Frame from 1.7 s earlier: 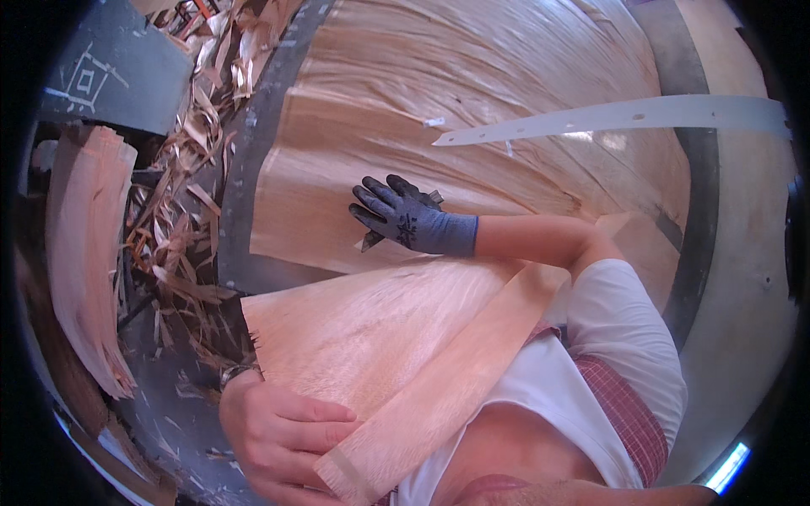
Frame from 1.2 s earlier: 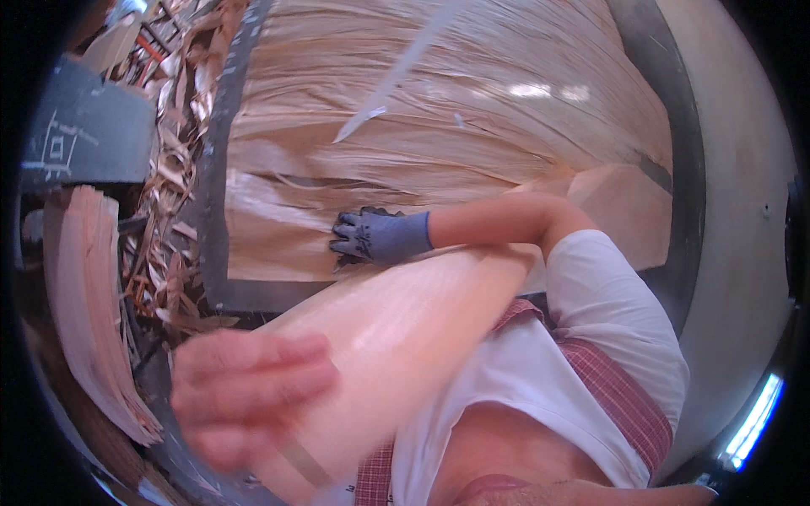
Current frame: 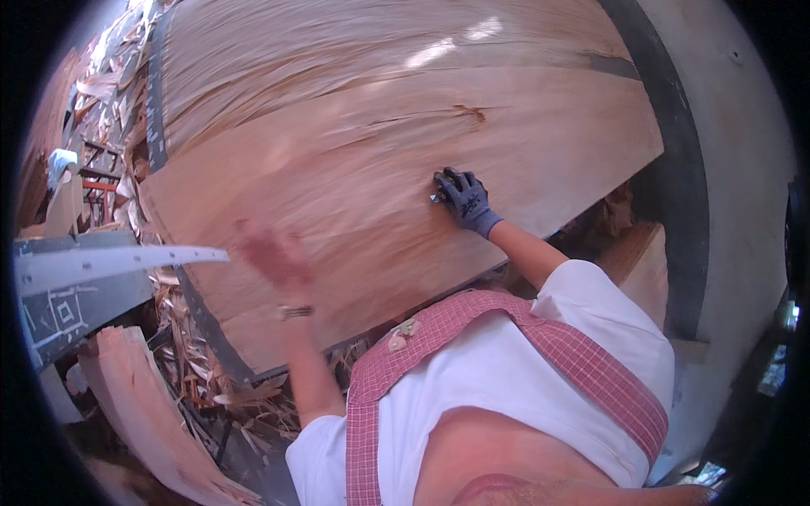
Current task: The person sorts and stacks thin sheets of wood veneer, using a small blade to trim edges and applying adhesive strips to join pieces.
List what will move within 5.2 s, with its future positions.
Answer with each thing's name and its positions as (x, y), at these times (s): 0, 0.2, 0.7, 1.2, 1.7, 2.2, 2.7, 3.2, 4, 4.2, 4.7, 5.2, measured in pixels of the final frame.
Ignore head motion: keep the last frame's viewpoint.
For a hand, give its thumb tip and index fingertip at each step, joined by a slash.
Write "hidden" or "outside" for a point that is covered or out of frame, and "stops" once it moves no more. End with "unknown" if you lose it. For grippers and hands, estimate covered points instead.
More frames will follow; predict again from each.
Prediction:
small metal blade: (438, 196) (435, 196) (414, 184) (212, 280) (266, 239) (394, 182) (487, 134) (500, 115) (610, 76) (563, 67) (534, 78) hidden
wide plain veneer sheet: (411, 196) (396, 195) (405, 143) stops
long narrow veneer offcut: hidden hidden hidden hidden hidden hidden hidden hidden hidden hidden (492, 97) (477, 2)
left hand: (288, 229)/(254, 219) (335, 227)/(296, 207) (242, 267)/(208, 271) (235, 283)/(211, 286) (235, 281)/(211, 280) (369, 210)/(340, 188) (455, 184)/(428, 152) (508, 132)/(491, 102) (501, 135)/(481, 105) (497, 142)/(481, 113) (520, 147)/(490, 146) (519, 147)/(488, 146)
right hand: (448, 196)/(439, 174) (445, 195)/(437, 176) (413, 187)/(407, 174) (223, 274)/(216, 267) (282, 236)/(278, 227) (410, 182)/(403, 177) (498, 134)/(490, 131) (511, 115)/(506, 113) (599, 75)/(595, 73) (569, 72)/(564, 66) (541, 76)/(540, 71) (633, 23)/(628, 19)

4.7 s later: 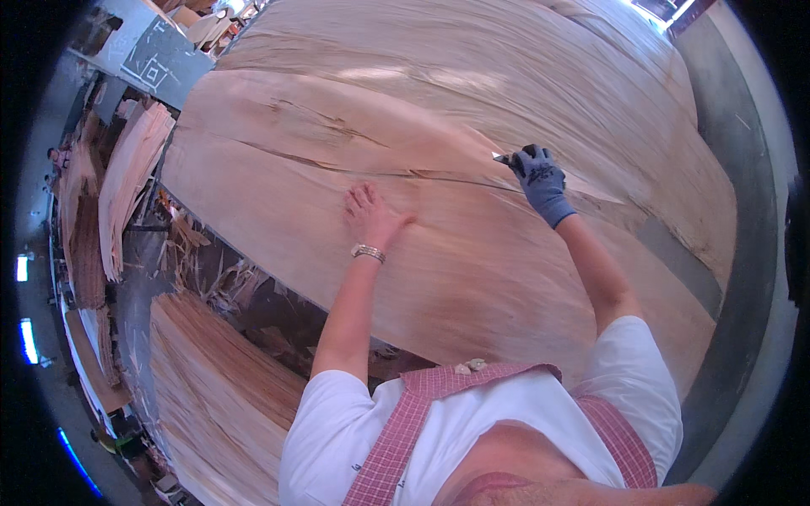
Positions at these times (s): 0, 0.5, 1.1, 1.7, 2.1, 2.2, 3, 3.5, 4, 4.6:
small metal blade: (501, 158) hidden hidden hidden (551, 392) (509, 332) (126, 101) (102, 95) (84, 92) (123, 87)
long narrow veneer offcut: (405, 137) (501, 50) (588, 505) (589, 455) hidden hidden hidden hidden hidden hidden
white perforated tape strip: hidden hidden hidden hidden hidden hidden (154, 14) (169, 18) (176, 101) (181, 145)
left hand: (411, 216)/(365, 182) (409, 215)/(362, 179) (481, 257)/(478, 220) (536, 300)/(540, 263) (375, 346)/(360, 313) (320, 337)/(297, 307) (119, 38)/(118, 36) (116, 113)/(117, 96) (73, 83)/(79, 83) (129, 88)/(131, 87)
right hand: (515, 161)/(520, 156) (736, 180)/(733, 173) outside (594, 452)/(595, 454) (572, 383)/(581, 374) (514, 341)/(523, 330) (127, 102)/(127, 94) unknown

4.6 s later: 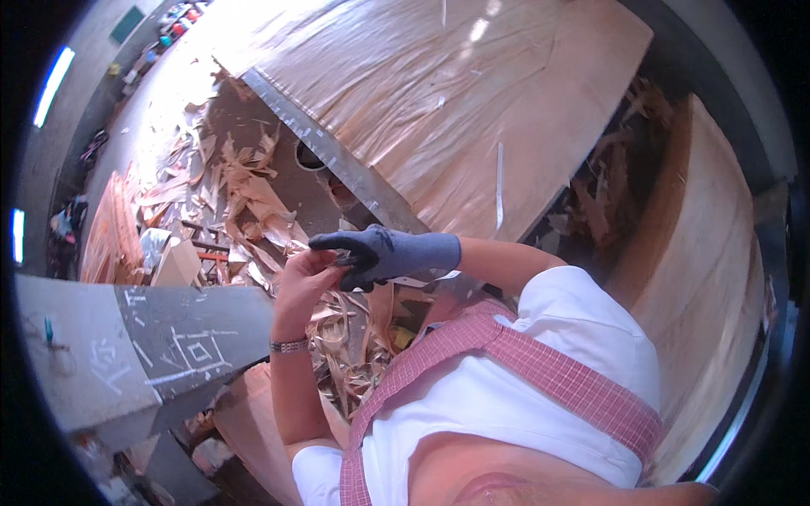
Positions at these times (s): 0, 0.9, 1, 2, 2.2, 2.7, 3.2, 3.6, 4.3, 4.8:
small metal blade: (344, 261) (354, 219) (347, 219) (286, 202) (278, 166) (357, 180) (460, 203) (463, 213) (456, 198) (489, 143)
white perforated tape strip: (500, 190) (332, 178) (333, 186) (189, 116) (272, 165) (381, 271) (440, 210) (445, 223) (448, 249) (473, 218)
left hand: (343, 265)/(342, 260) (303, 160)/(299, 161) (313, 159)/(308, 157) (206, 133)/(209, 133) (267, 169)/(265, 166) (333, 185)/(328, 180) (420, 178)/(410, 176) (420, 189)/(417, 179) (413, 215)/(427, 199) (470, 160)/(476, 142)
right hand: (347, 286)/(316, 240) (353, 217)/(360, 207) (345, 221)/(352, 212) (296, 179)/(299, 176) (276, 172)/(279, 167) (457, 353)/(462, 347) (447, 212)/(445, 217) (449, 222)/(451, 231) (459, 206)/(466, 207) (484, 150)/(485, 162)

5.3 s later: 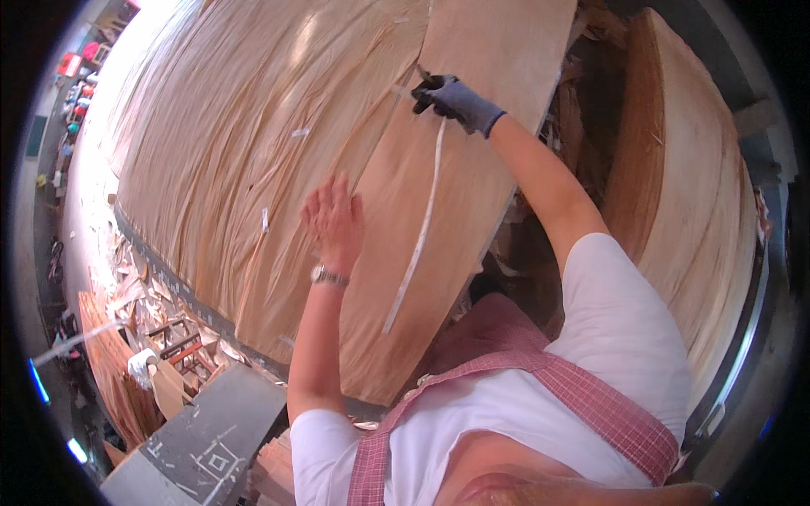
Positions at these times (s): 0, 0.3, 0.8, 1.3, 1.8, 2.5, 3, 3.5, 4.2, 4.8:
small metal blade: (424, 75) (405, 83) (419, 80) (453, 2) (443, 3) outside outside outside outside (455, 46)
white perforated tape strip: (428, 215) (414, 199) (426, 172) (472, 84) (471, 53) (483, 35) (472, 19) outside outside (436, 2)
left hand: (357, 198)/(347, 176) (393, 115)/(389, 97) (408, 121)/(403, 104) (403, 89)/(399, 76) (434, 22)/(426, 9) (445, 26)/(435, 14) outside outside outside (373, 179)/(347, 174)
right hand: (418, 94)/(419, 100) (400, 99)/(407, 110) (410, 98)/(416, 107) (451, 15)/(451, 20) (444, 12)/(448, 20) outside outside outside outside (453, 49)/(438, 47)

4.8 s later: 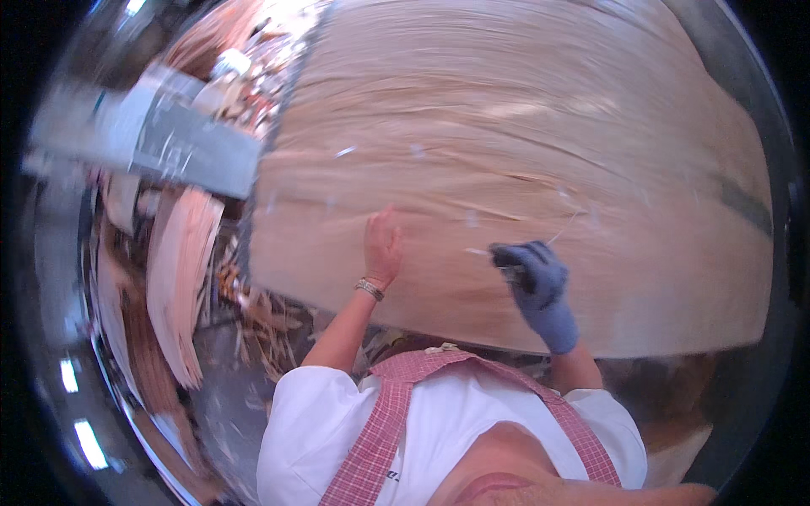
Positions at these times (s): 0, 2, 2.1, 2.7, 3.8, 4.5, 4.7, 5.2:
small metal blade: (509, 269) (166, 253) (165, 248) (259, 358) (709, 382) (785, 213) (788, 202) (743, 199)
white perforated tape strip: (559, 231) hidden hidden hidden (515, 273) (689, 190) (688, 224) (618, 192)
veneer sheet with a knot: hidden (167, 260) (168, 254) (177, 230) (706, 318) (767, 186) (766, 179) (719, 162)
left hand: (395, 231)/(391, 208) (178, 301)/(184, 299) (177, 296)/(183, 295) (162, 185)/(164, 169) (634, 137)/(634, 134) (718, 100)/(716, 96) (708, 118)/(706, 114) (634, 120)/(635, 122)
right hand: (506, 268)/(501, 253) (170, 252)/(166, 244) (169, 248)/(165, 240) (263, 363)/(260, 363) (708, 382)/(710, 381) (784, 213)/(785, 211) (787, 201)/(788, 199) (744, 199)/(743, 194)

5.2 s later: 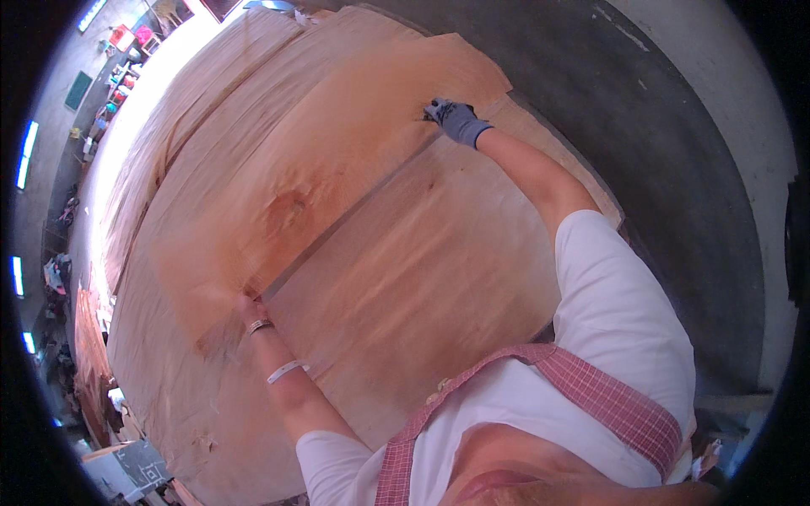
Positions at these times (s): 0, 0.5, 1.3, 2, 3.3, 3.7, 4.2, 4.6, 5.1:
small metal blade: (429, 114) (419, 123) (431, 112) (436, 114) (450, 108) (388, 137) (390, 156) (507, 156) (515, 102)
white perforated tape strip: (289, 369) (294, 393) (299, 391) (282, 392) (319, 378) (282, 381) (363, 202) (486, 163) (506, 153)
veneer sheet with a knot: (329, 171) (323, 187) (333, 184) (334, 180) (316, 213) (372, 155) stops
left hand: (236, 288)/(238, 286) (234, 314)/(238, 309) (229, 317)/(235, 312) (211, 328)/(218, 335) (254, 309)/(242, 305) (247, 281)/(230, 270) (332, 80)/(325, 89) (469, 105)/(469, 82) (489, 116)/(491, 104)
right hand: (429, 114)/(423, 108) (424, 124)/(419, 117) (439, 117)/(434, 105) (443, 117)/(434, 104) (453, 110)/(447, 100) (387, 149)/(386, 141) (388, 190)/(382, 185) (511, 157)/(510, 154) (505, 112)/(505, 119)

